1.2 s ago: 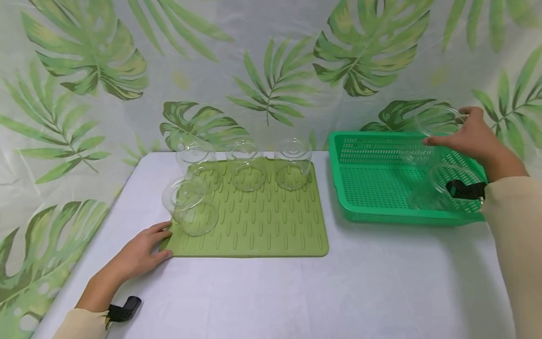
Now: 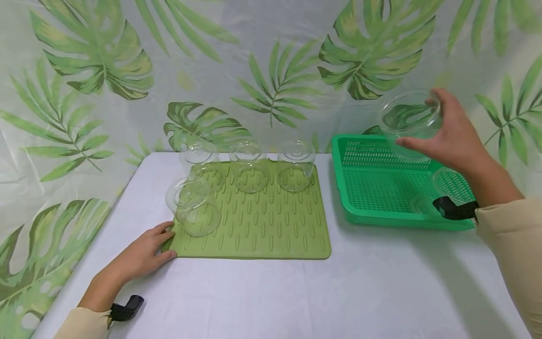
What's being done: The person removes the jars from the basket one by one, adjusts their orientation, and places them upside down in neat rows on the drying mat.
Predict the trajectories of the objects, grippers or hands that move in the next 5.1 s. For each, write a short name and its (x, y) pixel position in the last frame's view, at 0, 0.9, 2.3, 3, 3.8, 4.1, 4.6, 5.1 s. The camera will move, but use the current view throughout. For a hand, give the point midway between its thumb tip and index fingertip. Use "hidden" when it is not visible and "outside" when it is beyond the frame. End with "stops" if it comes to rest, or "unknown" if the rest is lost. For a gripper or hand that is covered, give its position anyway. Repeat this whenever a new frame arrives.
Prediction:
clear plastic jar: (412, 125) (384, 132) (348, 160) (342, 159) (308, 170) (293, 171) (280, 181) (284, 186)
right hand: (417, 113) (386, 130) (346, 160) (341, 162) (305, 169) (288, 171) (277, 181) (273, 190)

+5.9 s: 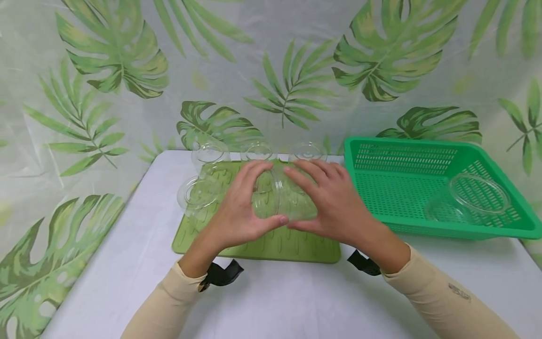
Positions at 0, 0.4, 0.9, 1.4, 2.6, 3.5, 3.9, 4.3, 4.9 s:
clear plastic jar: (296, 193) (296, 194) (295, 191) (297, 187) (302, 195) (326, 192) (330, 189) (330, 188) (313, 203)
left hand: (284, 191) (282, 193) (274, 185) (272, 177) (276, 195) (171, 219) (182, 221) (191, 231) (194, 233)
right hand: (290, 199) (298, 202) (315, 191) (327, 176) (334, 180) (349, 182) (353, 179) (352, 180) (324, 195)

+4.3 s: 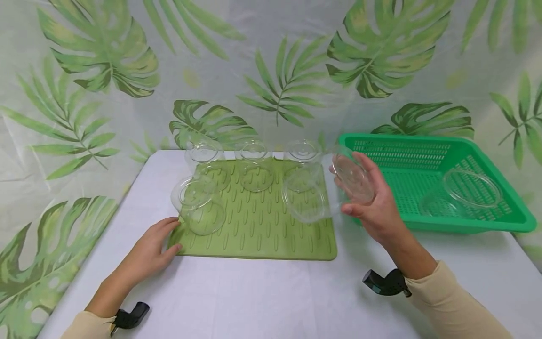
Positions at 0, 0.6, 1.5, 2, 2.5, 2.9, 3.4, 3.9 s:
clear plastic jar: (326, 186) (310, 201) (297, 200) (281, 198) (269, 197) (258, 199) stops
right hand: (348, 177) (321, 193) (302, 191) (286, 189) (274, 187) (262, 190) stops

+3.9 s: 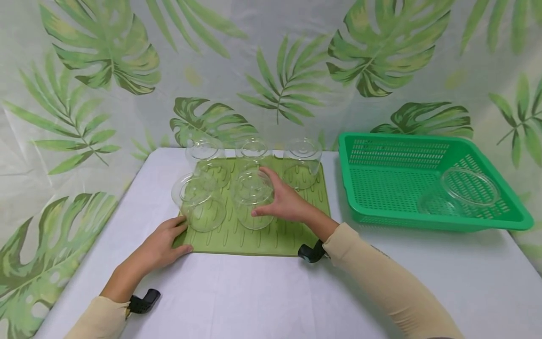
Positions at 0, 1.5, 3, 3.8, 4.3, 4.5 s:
right hand: (258, 189) (259, 188) (381, 170) (450, 165) (458, 182) (457, 183)

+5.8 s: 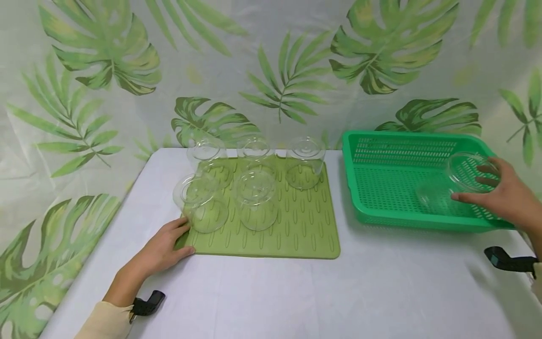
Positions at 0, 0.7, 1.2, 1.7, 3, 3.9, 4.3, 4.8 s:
clear plastic jar: (457, 184) (464, 164) (463, 154) (441, 163) (390, 190) (376, 184) (360, 191) (345, 196)
right hand: (470, 175) (481, 155) (475, 149) (448, 160) (397, 192) (382, 184) (365, 188) (343, 196)

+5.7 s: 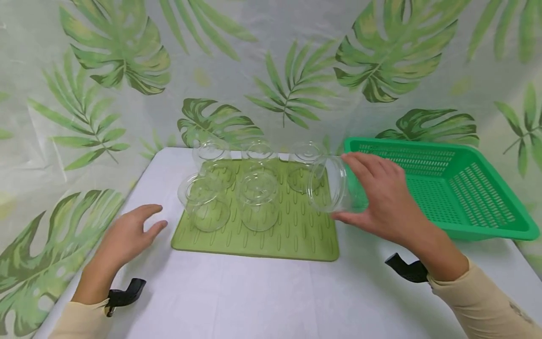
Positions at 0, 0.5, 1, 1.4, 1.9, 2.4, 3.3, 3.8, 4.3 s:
clear plastic jar: (342, 186) (333, 181) (324, 175) (320, 175) (324, 183) (323, 186) (336, 169) (336, 167) (330, 172)
left hand: (170, 213) (223, 170) (292, 178) (306, 172) (310, 177) (303, 181) (300, 160) (301, 157) (290, 170)
right hand: (340, 188) (333, 182) (324, 179) (314, 178) (309, 185) (312, 188) (361, 162) stops

